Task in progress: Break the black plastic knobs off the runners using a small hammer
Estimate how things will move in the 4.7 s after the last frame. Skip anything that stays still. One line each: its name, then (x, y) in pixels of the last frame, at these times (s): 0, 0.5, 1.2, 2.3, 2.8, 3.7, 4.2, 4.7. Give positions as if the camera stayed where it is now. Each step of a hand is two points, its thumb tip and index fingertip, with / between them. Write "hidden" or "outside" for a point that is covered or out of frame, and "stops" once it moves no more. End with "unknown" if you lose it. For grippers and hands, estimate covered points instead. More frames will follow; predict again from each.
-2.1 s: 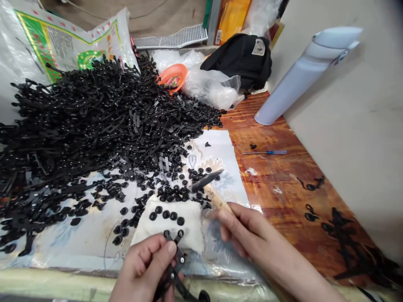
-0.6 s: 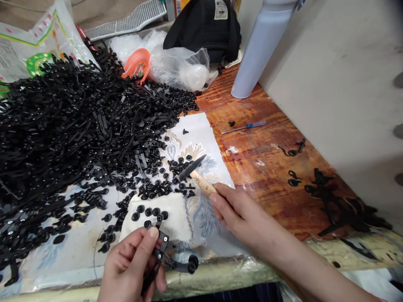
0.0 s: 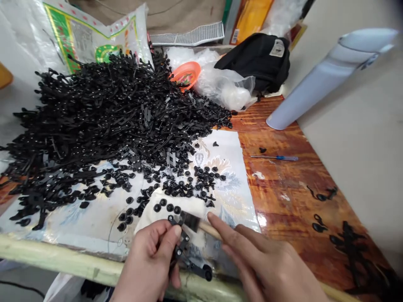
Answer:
small wooden-handled hammer: (211, 230) (207, 229) (223, 219) (210, 209) (214, 210) (219, 208) (219, 209) (200, 216)
black branched plastic runner: (184, 252) (183, 252) (182, 245) (159, 250) (160, 231) (163, 230) stops
left hand: (184, 222)/(179, 247) (181, 226)/(177, 249) (177, 224)/(172, 248) (173, 238)/(172, 262) (170, 214)/(170, 245) (169, 214)/(171, 239) (173, 218)/(171, 236) (175, 213)/(169, 235)
right hand: (232, 247)/(211, 210) (230, 252)/(207, 217) (228, 234)/(211, 208) (190, 230)/(197, 212) (214, 214)/(217, 236) (221, 216)/(223, 234) (224, 218)/(224, 235) (226, 231)/(200, 201)

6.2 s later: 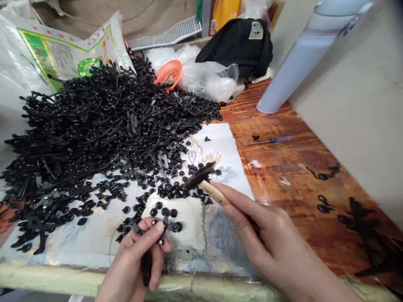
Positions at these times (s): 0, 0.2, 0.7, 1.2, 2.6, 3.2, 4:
small wooden-handled hammer: (217, 195) (222, 195) (224, 197) (228, 196) (205, 207) (204, 224) (198, 216)
right hand: (228, 207)/(209, 183) (233, 208)/(213, 183) (232, 213)/(211, 188) (231, 214)/(209, 192) (228, 226)/(198, 203) (225, 229)/(192, 201) (219, 234)/(192, 205)

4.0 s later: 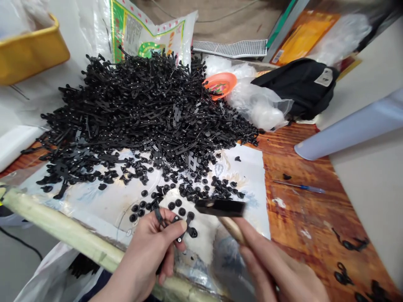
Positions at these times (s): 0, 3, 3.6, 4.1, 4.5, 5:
small wooden-handled hammer: (234, 231) hidden (292, 238) stops
black branched plastic runner: hidden (258, 144) (172, 265) (161, 276) (159, 266) (157, 257)
right hand: (241, 254)/(227, 217) (265, 111)/(251, 115) (189, 290)/(185, 301) (171, 298)/outside (211, 209)/(205, 205) (209, 201)/(206, 208)

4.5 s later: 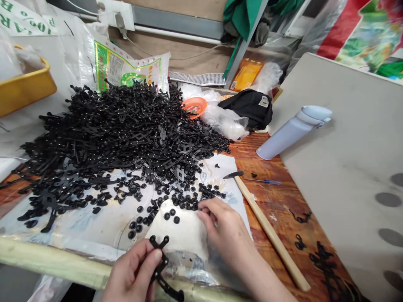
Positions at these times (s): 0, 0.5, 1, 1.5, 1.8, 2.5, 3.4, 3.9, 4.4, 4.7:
small wooden-handled hammer: (266, 225) (266, 225) (266, 225) (242, 192) (242, 192) (244, 203) (241, 213) (237, 214) (226, 219) (225, 217)
black branched plastic runner: (164, 273) (161, 266) (169, 266) (181, 263) (183, 261) (182, 259) (184, 258) (183, 259) (183, 259) (188, 258)
right hand: (202, 213)/(196, 210) (199, 206)/(197, 214) (202, 221)/(202, 223) (245, 201)/(244, 196) (245, 201)/(244, 196) (255, 215)/(245, 220) (250, 225)/(237, 217) (250, 230)/(236, 208) (242, 239)/(225, 218) (239, 235)/(224, 221)

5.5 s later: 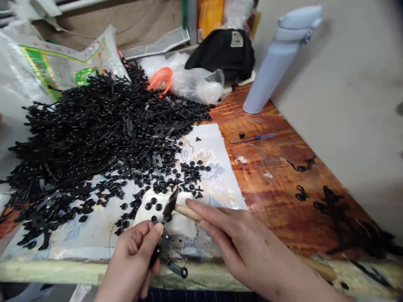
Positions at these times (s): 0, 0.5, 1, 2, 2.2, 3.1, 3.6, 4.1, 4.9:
small wooden-handled hammer: (189, 213) (181, 222) (184, 218) (198, 203) (163, 217) (187, 201) (190, 199) stops
black branched plastic runner: (165, 250) (163, 252) (165, 252) (165, 255) (162, 269) (139, 229) (144, 225) stops
left hand: (166, 220)/(161, 245) (161, 223)/(157, 249) (162, 226)/(156, 249) (165, 231)/(154, 257) (165, 249)/(156, 275) (150, 212)/(151, 241) (153, 212)/(153, 239) (155, 212)/(155, 236) (155, 212)/(151, 237)
right hand: (209, 226)/(186, 205) (206, 233)/(180, 209) (207, 234)/(179, 209) (183, 220)/(182, 211) (157, 240)/(160, 234) (187, 207)/(194, 224) (191, 205)/(193, 220) (192, 203)/(198, 220) (194, 202)/(196, 217)

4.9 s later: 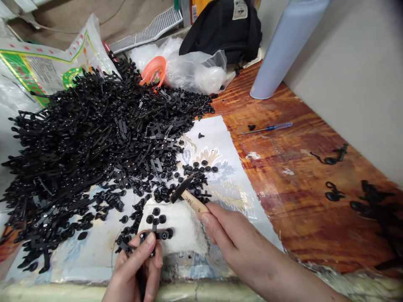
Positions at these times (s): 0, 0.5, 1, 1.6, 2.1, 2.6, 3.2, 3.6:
small wooden-handled hammer: (198, 206) (195, 219) (187, 227) (176, 236) (153, 224) (161, 230) (147, 214) (181, 208)
black branched plastic runner: (147, 246) (149, 246) (141, 250) (143, 250) (165, 290) outside (117, 285) (139, 285)
left hand: (157, 230)/(155, 260) (160, 229)/(161, 264) (155, 230)/(157, 266) (157, 230)/(156, 267) (183, 293)/(175, 301) unknown
right hand: (202, 214)/(207, 231) (206, 233)/(189, 221) unknown

